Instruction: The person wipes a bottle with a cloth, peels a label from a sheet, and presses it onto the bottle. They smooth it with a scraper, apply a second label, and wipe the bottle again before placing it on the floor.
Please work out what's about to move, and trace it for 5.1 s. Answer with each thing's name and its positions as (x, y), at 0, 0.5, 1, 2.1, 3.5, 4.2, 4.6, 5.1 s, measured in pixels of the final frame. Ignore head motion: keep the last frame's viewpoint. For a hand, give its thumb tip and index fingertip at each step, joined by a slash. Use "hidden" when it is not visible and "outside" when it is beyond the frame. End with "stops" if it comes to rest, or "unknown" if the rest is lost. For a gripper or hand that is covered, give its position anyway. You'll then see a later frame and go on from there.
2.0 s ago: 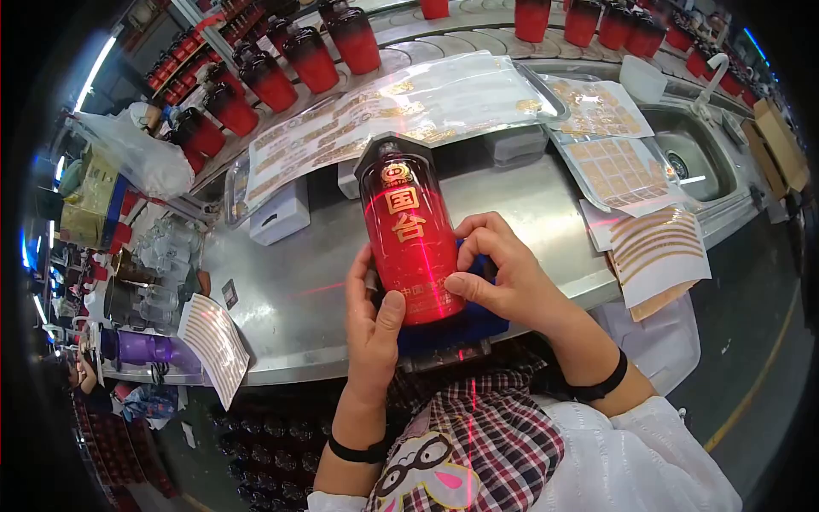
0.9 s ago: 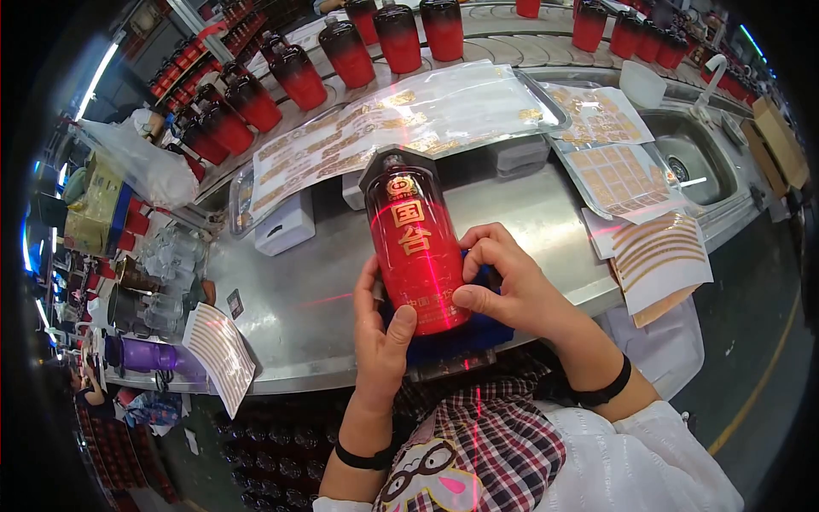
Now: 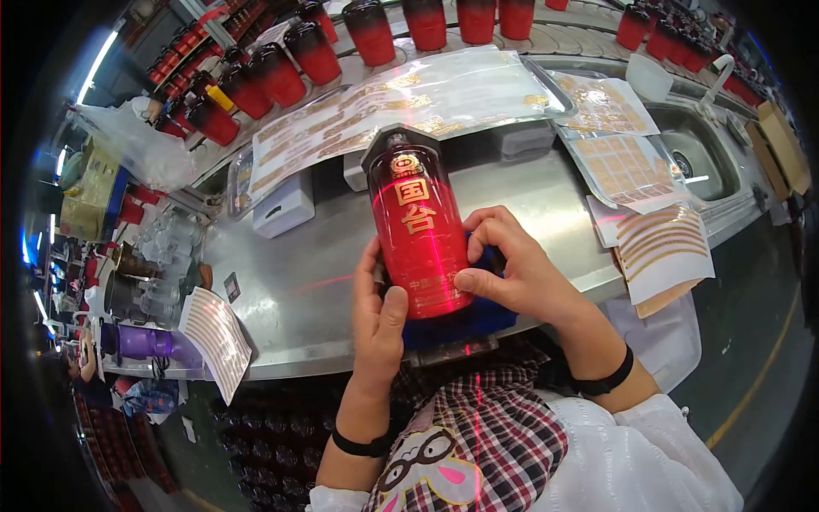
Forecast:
red and black bottle with gold characters: (418, 228) (418, 228) (417, 227) (418, 226) (421, 227) (435, 235) (429, 234) (425, 236)
dark green scraper: (490, 259) (490, 260) (492, 259) (496, 279) hidden hidden hidden hidden
left hand: (397, 286)/(380, 237) (403, 284)/(384, 236) (404, 283)/(384, 235) (405, 293)/(375, 242) (422, 331)/(397, 288) (406, 327)/(382, 287) (397, 327)/(378, 291) (405, 324)/(386, 289)
right hand: (456, 285)/(477, 258) (455, 285)/(478, 260) (459, 282)/(477, 258) (492, 271)/(498, 255) (565, 226)/(543, 192) (478, 103)/(448, 101) (544, 95)/(512, 90) (541, 83)/(559, 83)

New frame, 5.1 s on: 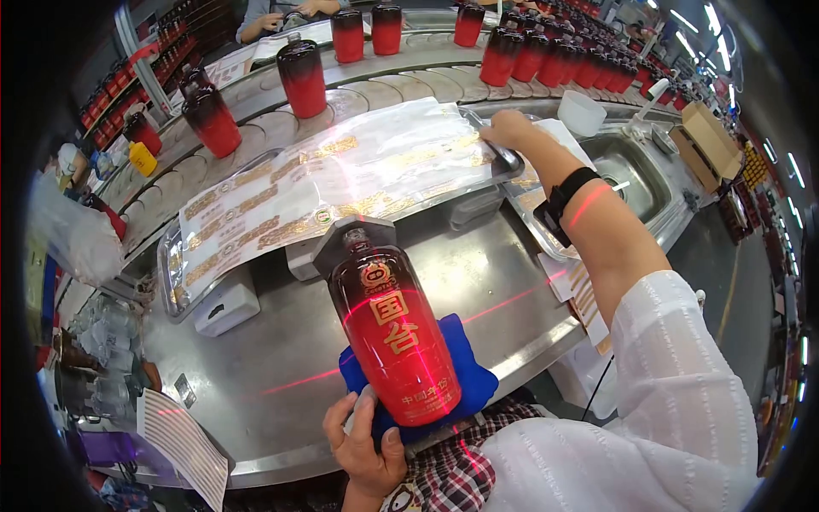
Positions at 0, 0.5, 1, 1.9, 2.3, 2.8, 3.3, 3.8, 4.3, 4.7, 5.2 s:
dark green scraper: hidden hidden hidden (485, 328) (480, 329) (477, 328) (497, 326) (472, 348) hidden hidden hidden
wide gold label with round emblem: (486, 138) (440, 132) (466, 341) (405, 363) stops
left hand: (395, 426)/(367, 396) (344, 337)/(302, 256) (465, 296)/(474, 253) (349, 385)/(355, 380) (355, 379)/(363, 376) (357, 377)/(363, 377) (359, 378)/(361, 375) (357, 374)/(352, 370) (410, 411)/(342, 385) (444, 417)/(356, 368) (442, 417)/(356, 369)
right hand: (481, 136)/(497, 132) (461, 110)/(469, 97) (482, 383)/(463, 348) (451, 341)/(458, 340) (447, 341)/(453, 344) (445, 340)/(454, 341) (464, 375)/(457, 335) (446, 394)/(429, 358) (446, 413)/(440, 348) (448, 405)/(432, 356) (447, 409)/(430, 356)

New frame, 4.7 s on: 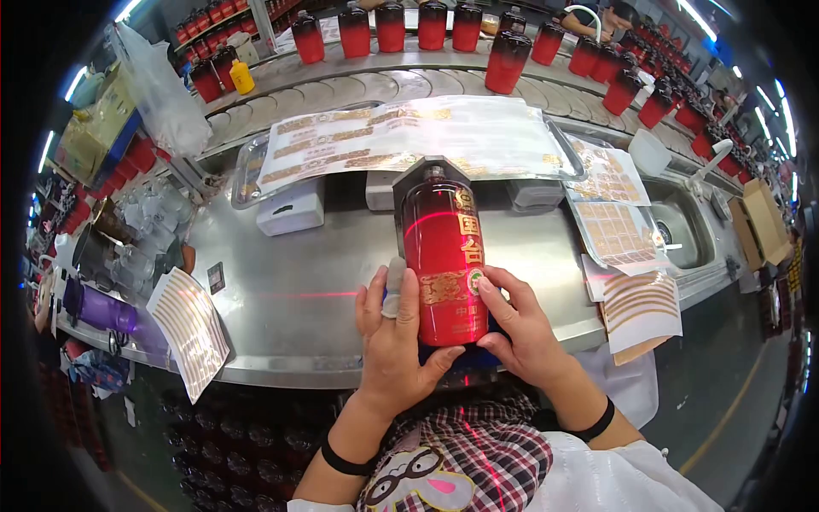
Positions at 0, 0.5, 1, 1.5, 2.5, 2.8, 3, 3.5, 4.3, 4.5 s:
red and black bottle with gold characters: (444, 260) (443, 259) (442, 259) (446, 258) (435, 261) (434, 262) (435, 261) (434, 260) stops
left hand: (466, 349)/(407, 272) (465, 347)/(407, 271) (465, 348)/(407, 273) (458, 346)/(398, 285) (470, 340)/(434, 267) (469, 341)/(431, 269) (468, 340)/(435, 268) (465, 342)/(448, 280) (464, 340)/(418, 269) (457, 340)/(407, 273)

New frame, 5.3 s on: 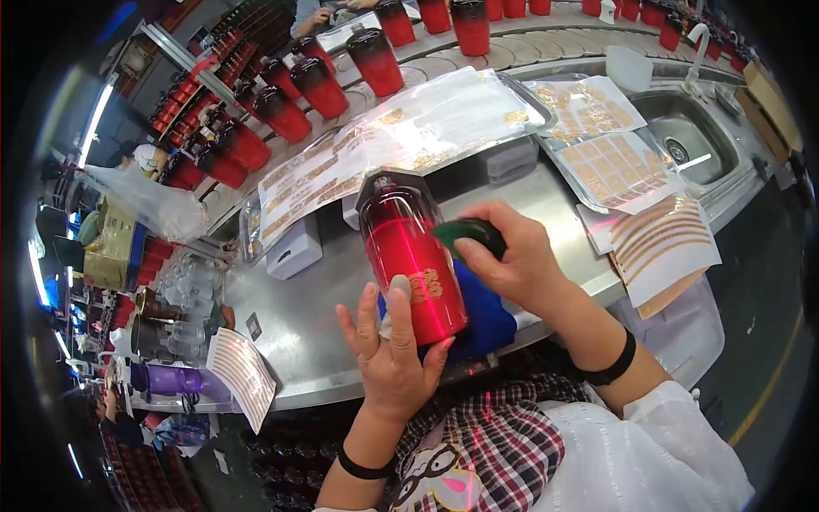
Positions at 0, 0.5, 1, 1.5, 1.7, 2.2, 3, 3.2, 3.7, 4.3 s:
dark green scraper: (468, 238) (490, 279) (467, 277) (442, 251) (442, 295) (451, 272) (460, 233) (448, 258) (459, 282) (409, 318)
left hand: (450, 336)/(396, 288) (418, 318)/(384, 274) (414, 290)/(370, 249) (455, 340)/(373, 284) (447, 338)/(366, 287) (444, 335)/(366, 284) (438, 336)/(354, 287) (441, 336)/(359, 284) (435, 334)/(388, 289) (434, 336)/(357, 290)
right hand: (461, 246)/(463, 215) (482, 274)/(480, 250) (474, 302)/(435, 273) (456, 261)/(444, 242) (442, 298)/(431, 280) (437, 262)/(444, 244) (443, 232)/(453, 212) (431, 249)/(443, 232) (445, 260)/(454, 257) (437, 330)/(415, 317)

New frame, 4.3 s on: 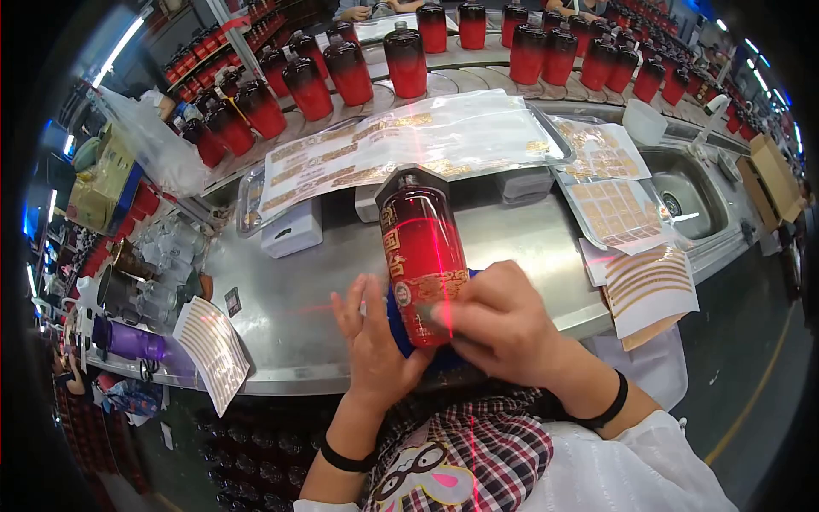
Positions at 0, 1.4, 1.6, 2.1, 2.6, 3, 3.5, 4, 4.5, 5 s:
dark green scraper: (433, 315) (447, 316) (466, 295) (484, 284) (486, 288) (513, 301) (573, 294) (560, 299) (545, 305) (524, 313)
thin gold strip label: hidden hidden hidden hidden hidden hidden hidden (622, 316) (618, 320) (459, 365)
left hand: (438, 339)/(374, 280) (442, 339)/(381, 275) (445, 341)/(384, 276) (450, 339)/(384, 272) (442, 336)/(402, 282) (449, 339)/(386, 280) (439, 335)/(382, 279) unknown
right hand: (455, 331)/(444, 314) (447, 336)/(435, 313) (464, 307)/(459, 280) (470, 293)/(468, 268) (468, 292)/(469, 272) (509, 290)/(513, 280) (573, 300)/(572, 279) (644, 321)/(641, 303) (637, 320)/(642, 321) (496, 356)/(501, 348)

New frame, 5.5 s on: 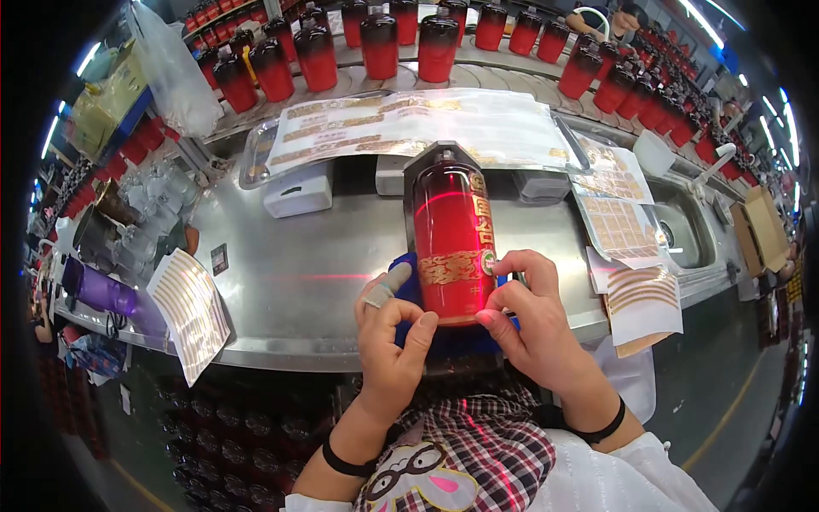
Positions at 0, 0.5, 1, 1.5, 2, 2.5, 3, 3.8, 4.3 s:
dark green scraper: (518, 280) (518, 292) (518, 304) (517, 315) (515, 314) (515, 314) (515, 313) hidden hidden
thin gold strip label: (457, 319) (459, 320) (464, 319) (463, 320) (455, 320) (460, 318) (463, 318) (481, 318) (496, 316)
left hand: (432, 316)/(422, 321) (430, 310)/(408, 286) (438, 308)/(410, 276) (437, 308)/(411, 276) (418, 318)/(407, 296) (427, 311)/(405, 289) (436, 349)/(442, 333) (445, 350)/(459, 351) (468, 342)/(477, 347)
right hand: (481, 318)/(498, 311) (482, 316)/(500, 310) (487, 314)/(500, 309) (483, 319)/(501, 314) (480, 318)/(500, 312) (479, 319)/(499, 312) (478, 319)/(499, 312) (503, 330)/(514, 317) (517, 323)/(524, 322)

